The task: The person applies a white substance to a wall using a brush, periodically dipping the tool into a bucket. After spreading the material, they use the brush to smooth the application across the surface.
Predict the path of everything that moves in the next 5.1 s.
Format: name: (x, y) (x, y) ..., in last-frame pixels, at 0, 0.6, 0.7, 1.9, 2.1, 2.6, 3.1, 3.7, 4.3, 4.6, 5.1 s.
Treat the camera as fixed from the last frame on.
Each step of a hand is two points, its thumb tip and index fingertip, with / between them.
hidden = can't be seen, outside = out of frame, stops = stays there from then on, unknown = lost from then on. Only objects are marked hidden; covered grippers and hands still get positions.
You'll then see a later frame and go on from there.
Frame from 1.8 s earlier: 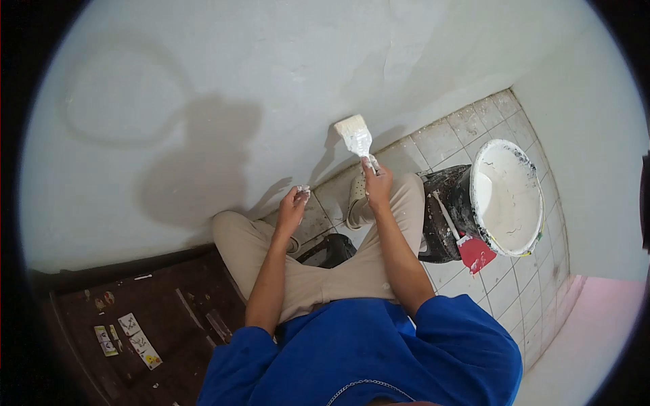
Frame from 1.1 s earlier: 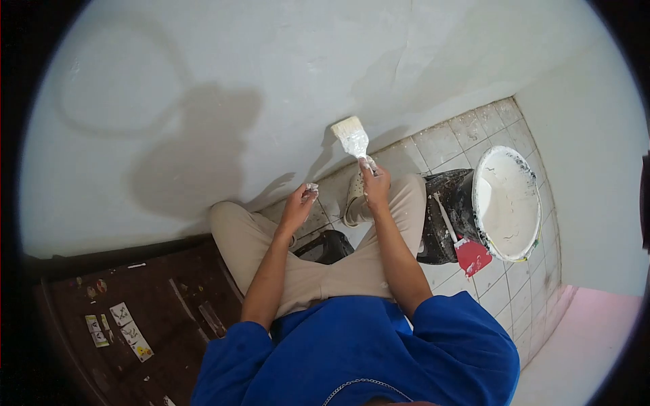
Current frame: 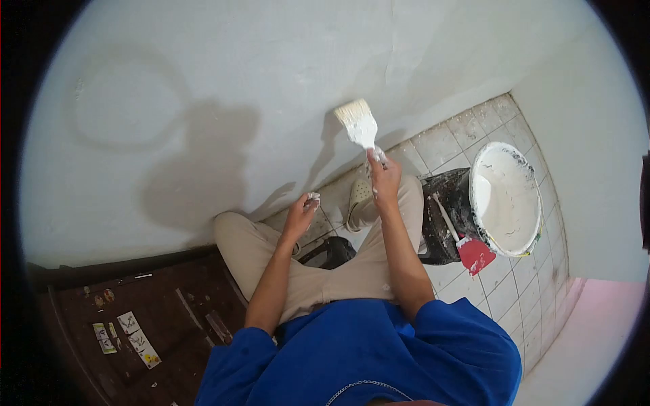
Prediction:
white paint-covered brush: (363, 131) (354, 141) (358, 142) (359, 126) (381, 99) (374, 86) (350, 113) (359, 132) (364, 100) (357, 133) (379, 109)
left hand: (316, 205)/(315, 201) (318, 202)/(317, 198) (317, 202)/(317, 198) (317, 201)/(318, 197) (318, 192)/(318, 188) (313, 191)/(313, 184) (313, 195)/(314, 190) (313, 196)/(314, 191) (315, 197)/(315, 193) (311, 196)/(311, 192) (309, 196)/(310, 191)
right hand: (368, 155)/(364, 163) (361, 153)/(360, 162) (367, 153)/(364, 164) (371, 138)/(367, 147) (390, 122)/(383, 131) (386, 111)/(380, 119) (362, 137)/(358, 146) (372, 143)/(367, 152) (378, 123)/(371, 135) (369, 149)/(367, 164) (386, 134)/(380, 144)

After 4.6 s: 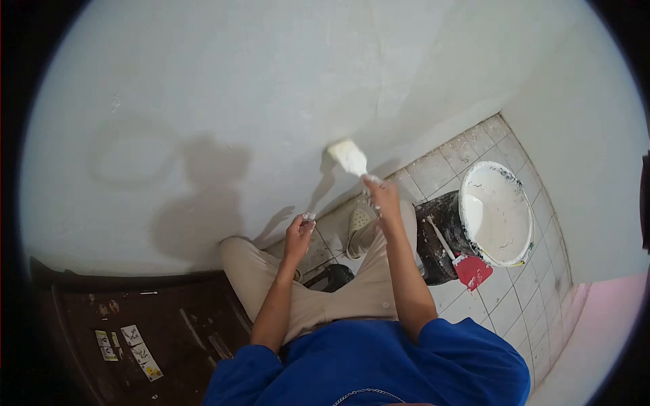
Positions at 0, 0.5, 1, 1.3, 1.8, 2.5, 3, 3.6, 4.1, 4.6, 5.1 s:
white paint-covered brush: (353, 162) (372, 140) (361, 144) (344, 174) (335, 167) (426, 177) (498, 223) (480, 228) (509, 239) (511, 241) (412, 175)
left hand: (312, 222)/(312, 218) (311, 222)/(311, 218) (312, 223)/(312, 219) (311, 223)/(311, 219) (314, 223)/(315, 219) (318, 224)/(319, 218) (332, 210)/(333, 205) (369, 208)/(372, 200) (471, 253)/(479, 228) (455, 253)/(464, 229) (316, 217)/(315, 210)
right hand: (364, 177)/(363, 190) (379, 162)/(374, 171) (372, 163)/(365, 177) (353, 189)/(348, 198) (346, 187)/(342, 196) (439, 199)/(435, 200) (505, 232)/(510, 230) (494, 231)/(492, 229) (513, 260)/(518, 255) (515, 254)/(516, 257) (421, 195)/(414, 195)

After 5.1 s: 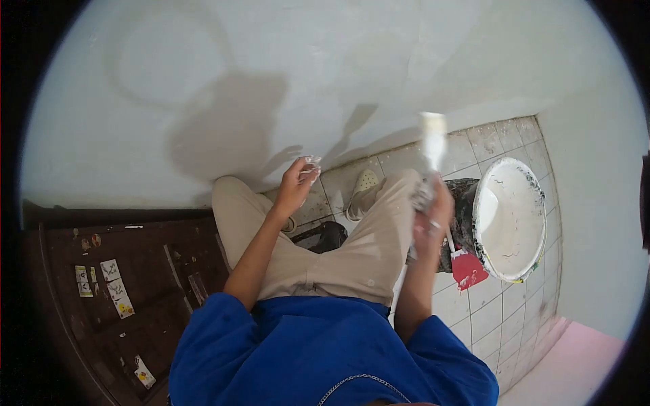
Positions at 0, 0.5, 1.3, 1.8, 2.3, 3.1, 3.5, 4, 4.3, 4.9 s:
white paint-covered brush: (434, 149) (347, 149) (347, 147) (345, 150) (347, 142) (350, 136) (350, 133) (349, 119) (348, 134) (341, 141)
left hand: (317, 171)/(317, 162) (299, 170)/(300, 165) (304, 173)/(305, 169) (307, 175)/(309, 169) stops
right hand: (438, 174)/(430, 173) (351, 162)/(348, 171) (351, 162)/(348, 171) (350, 161)/(349, 172) (352, 155)/(350, 167) (356, 152)/(352, 164) (354, 150)/(351, 160) (356, 140)/(348, 152) (352, 152)/(348, 157) (347, 158)/(346, 170)

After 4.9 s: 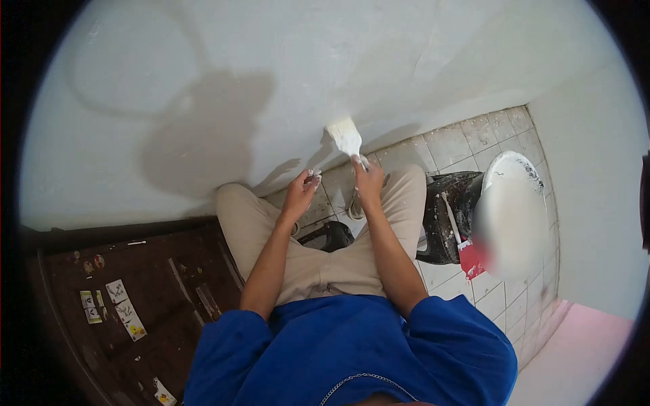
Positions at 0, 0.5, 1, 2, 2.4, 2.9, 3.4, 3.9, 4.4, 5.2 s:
white paint-covered brush: (348, 142) (342, 154) (341, 151) (336, 148) (342, 143) (344, 139) (336, 138) (332, 151) (330, 157) (329, 158)
right hand: (356, 159)/(354, 170) (348, 163)/(347, 174) (347, 161)/(346, 173) (343, 163)/(341, 172) (348, 162)/(346, 170) (349, 159)/(348, 164) (343, 156)/(342, 164) (340, 164)/(341, 174) (336, 169)/(337, 179) (335, 168)/(337, 176)

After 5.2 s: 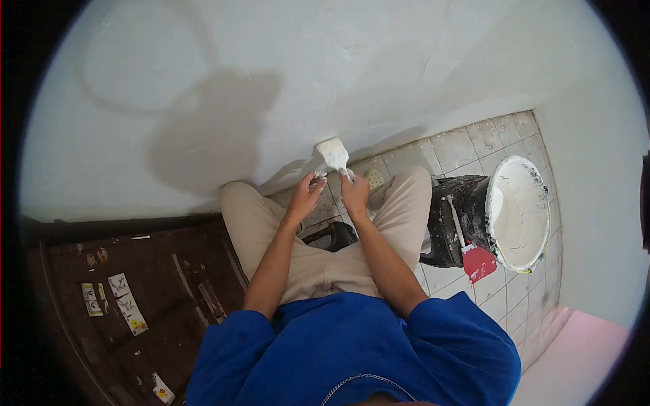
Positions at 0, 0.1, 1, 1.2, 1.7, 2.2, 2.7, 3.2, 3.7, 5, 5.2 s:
white paint-covered brush: (336, 158) (341, 150) (340, 159) (341, 151) (349, 153) (346, 151) (354, 114) (346, 121) (344, 125) (352, 135) (339, 117)
right hand: (343, 169)/(344, 176) (346, 167)/(345, 176) (346, 170)/(345, 182) (347, 165)/(347, 175) (355, 167)/(355, 178) (351, 161)/(350, 173) (357, 139)/(353, 146) (351, 142)/(349, 148) (351, 146)/(347, 153) (358, 157)/(356, 163) (345, 142)/(343, 146)

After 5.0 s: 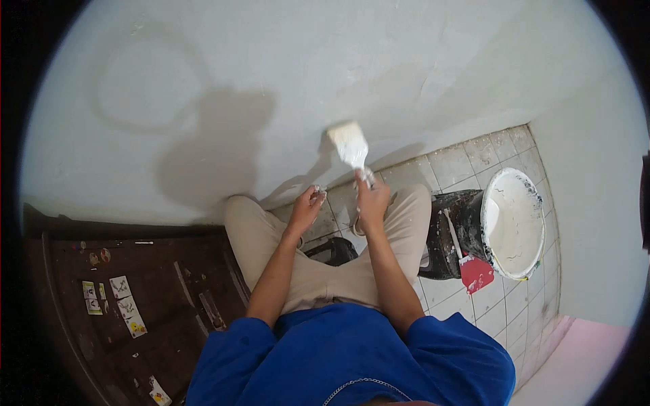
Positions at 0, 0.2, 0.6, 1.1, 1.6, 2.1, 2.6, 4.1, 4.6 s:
white paint-covered brush: (353, 151) (342, 133) (345, 153) (338, 169) (339, 168) (354, 130) (393, 98) (333, 146) (474, 168)
right hand: (359, 172)/(357, 178) (348, 157)/(345, 161) (355, 169)/(353, 181) (345, 182)/(345, 188) (345, 177)/(346, 187) (363, 153)/(355, 163) (406, 125)/(389, 133) (340, 169)/(339, 177) (481, 196)/(475, 193)

